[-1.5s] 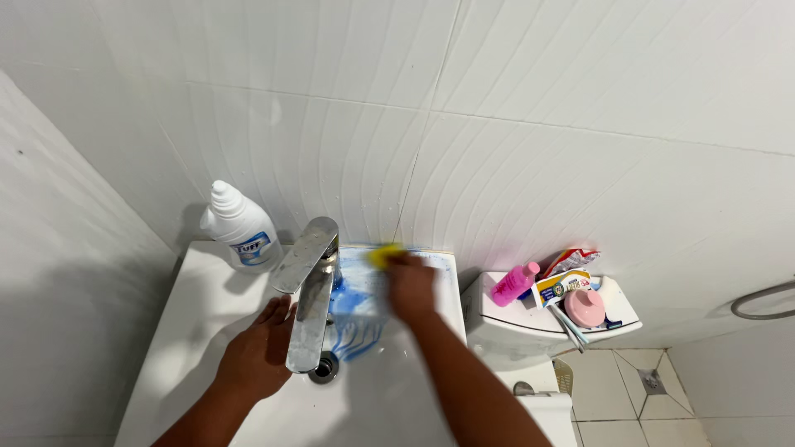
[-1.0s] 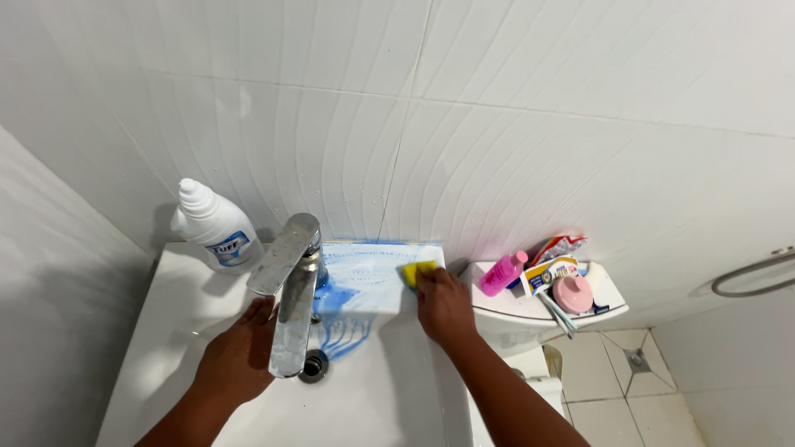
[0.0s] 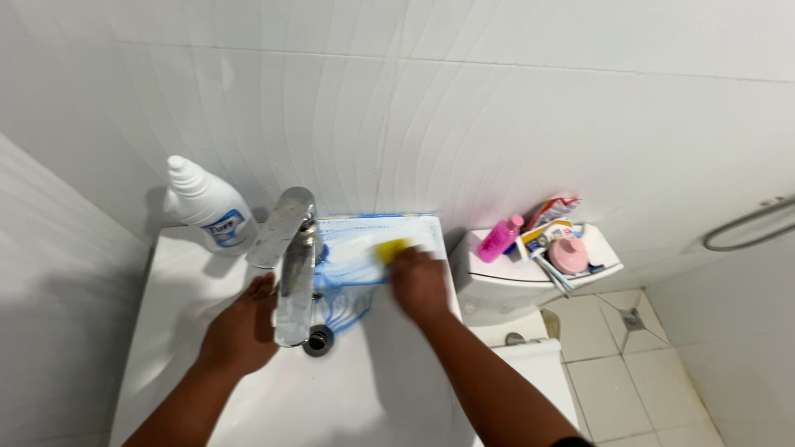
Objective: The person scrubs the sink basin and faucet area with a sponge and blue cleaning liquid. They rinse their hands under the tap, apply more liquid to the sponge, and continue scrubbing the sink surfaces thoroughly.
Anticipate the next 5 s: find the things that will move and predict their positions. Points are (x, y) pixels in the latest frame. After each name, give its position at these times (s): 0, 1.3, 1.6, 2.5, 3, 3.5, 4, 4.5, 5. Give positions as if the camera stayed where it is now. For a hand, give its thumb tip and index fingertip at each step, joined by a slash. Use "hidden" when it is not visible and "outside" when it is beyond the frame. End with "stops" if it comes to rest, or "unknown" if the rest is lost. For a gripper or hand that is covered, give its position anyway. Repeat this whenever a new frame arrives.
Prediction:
yellow and green sponge: (393, 252) (335, 266) (325, 261) (405, 259) (428, 260) (438, 260) (439, 258) (432, 249) (434, 243)
left hand: (280, 320)/(284, 281) (259, 327)/(279, 282) (252, 328)/(272, 283) (288, 320)/(287, 297) (371, 321)/(382, 281) (382, 308)/(392, 272) (383, 302)/(395, 273) (372, 303)/(392, 271) (367, 315)/(391, 274)
right hand: (392, 269)/(390, 268) (332, 288)/(333, 282) (312, 284)/(315, 276) (403, 272)/(406, 268) (427, 273)/(428, 268) (439, 275)/(439, 270) (442, 274)/(441, 269) (431, 261)/(429, 257) (431, 257)/(431, 254)

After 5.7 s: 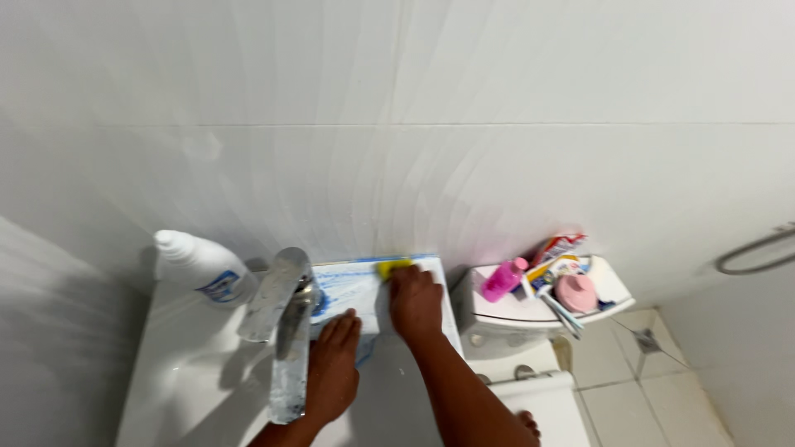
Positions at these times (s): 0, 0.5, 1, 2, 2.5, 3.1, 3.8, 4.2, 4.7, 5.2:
yellow and green sponge: (394, 268) (421, 254) (359, 263) (419, 265) (326, 280) (388, 269) (404, 286) (412, 287) (404, 287) (345, 310)
left hand: (343, 365)/(357, 318) (330, 377)/(346, 326) (331, 371)/(346, 324) (331, 373)/(344, 341) (306, 370)/(310, 342) (319, 363)/(319, 348) (318, 367)/(321, 339) (261, 350)/(263, 341) (340, 287)/(347, 262) (333, 281)/(338, 265)
right hand: (397, 282)/(397, 277) (414, 265)/(415, 265) (364, 272)/(362, 273) (412, 276)/(410, 276) (346, 307)/(332, 289) (393, 284)/(387, 280) (399, 308)/(395, 301) (407, 309)/(405, 299) (401, 309)/(398, 305) (357, 329)/(350, 327)

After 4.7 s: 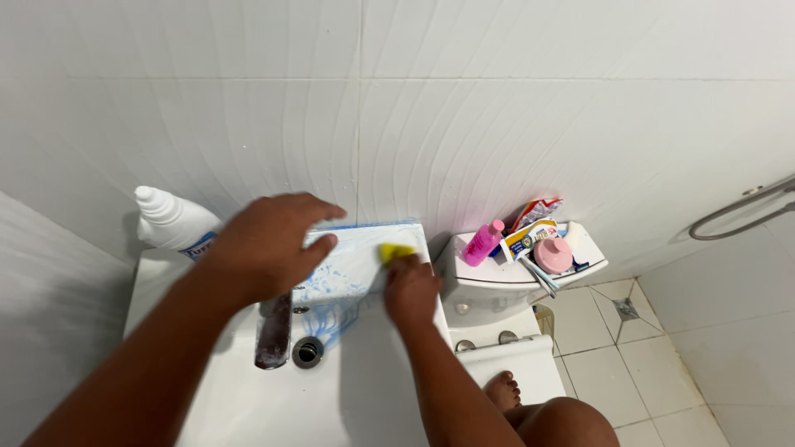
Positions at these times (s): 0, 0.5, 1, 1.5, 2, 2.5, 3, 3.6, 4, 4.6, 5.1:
yellow and green sponge: (396, 253) (339, 274) (330, 264) (362, 235) (346, 240) (330, 245) (336, 245) (342, 244) (359, 235) (338, 251) (388, 273)
left hand: (331, 239)/(338, 218) (326, 238)/(331, 224) (313, 229)/(329, 222) (315, 230)/(329, 230) (309, 235)/(329, 232) (312, 235)/(327, 231) (308, 233)/(325, 231) (305, 231)/(329, 230) stops
right hand: (393, 274)/(390, 271) (350, 292)/(344, 290) (340, 285)/(336, 280) (358, 249)/(354, 247) (316, 265)/(316, 246) (313, 290)/(316, 262) (320, 282)/(317, 256) (351, 276)/(350, 257) (354, 270)/(354, 247) (336, 275)/(336, 272) (388, 297)/(384, 280)

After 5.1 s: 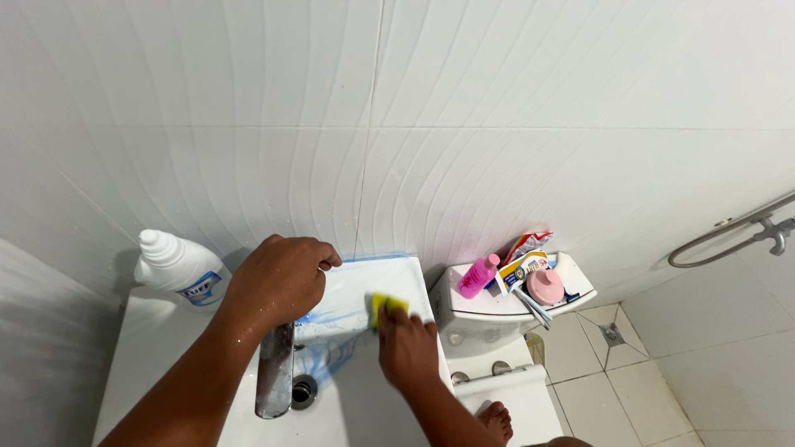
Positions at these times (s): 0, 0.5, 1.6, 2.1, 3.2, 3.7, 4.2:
yellow and green sponge: (388, 308) (420, 280) (319, 320) (333, 322) (412, 287) (418, 265) (419, 263)
right hand: (388, 333)/(384, 315) (415, 298)/(416, 289) (316, 342)/(311, 333) (335, 343)/(325, 329) (409, 310)/(407, 300) (415, 286)/(414, 272) (412, 280)/(413, 275)

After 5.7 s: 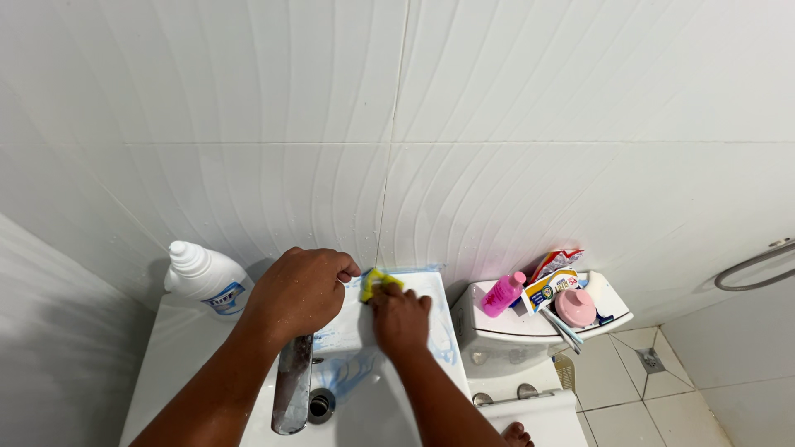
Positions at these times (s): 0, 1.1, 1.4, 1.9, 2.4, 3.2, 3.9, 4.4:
yellow and green sponge: (379, 284) (441, 292) (447, 302) (442, 305) (436, 292) (431, 286) (424, 293) (352, 287)
right hand: (378, 304)/(378, 298) (439, 315)/(438, 303) (441, 313)/(448, 317) (439, 307)/(455, 317) (437, 295)/(449, 300) (424, 304)/(426, 296) (418, 318)/(415, 306) (346, 324)/(337, 310)

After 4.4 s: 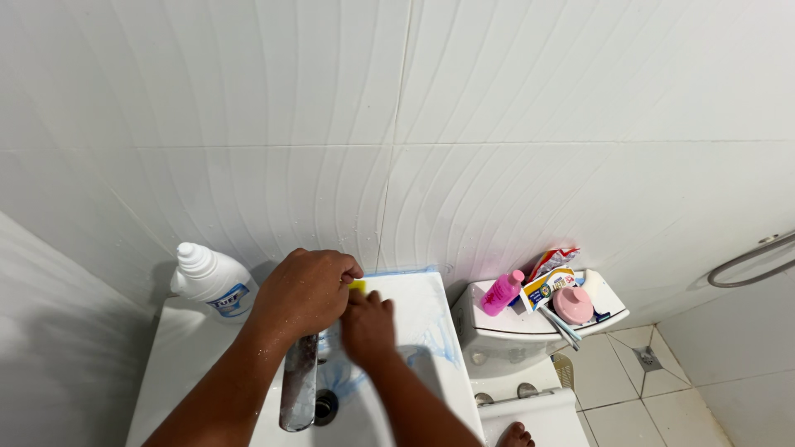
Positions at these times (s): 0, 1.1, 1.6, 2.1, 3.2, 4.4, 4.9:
yellow and green sponge: (356, 287) (369, 321) (369, 327) (394, 356) (285, 412) (187, 357) (187, 357)
left hand: (340, 281)/(355, 280) (337, 282)/(358, 279) (330, 280)/(354, 273) (316, 307)/(332, 269) (277, 407)/(268, 386) (282, 424)/(305, 414) (283, 419)/(305, 403)
right hand: (351, 324)/(342, 310) (369, 348)/(362, 325) (374, 359)/(367, 336) (414, 356)/(398, 352) (324, 387)/(302, 382) (353, 405)/(323, 410) (354, 405)/(318, 392)

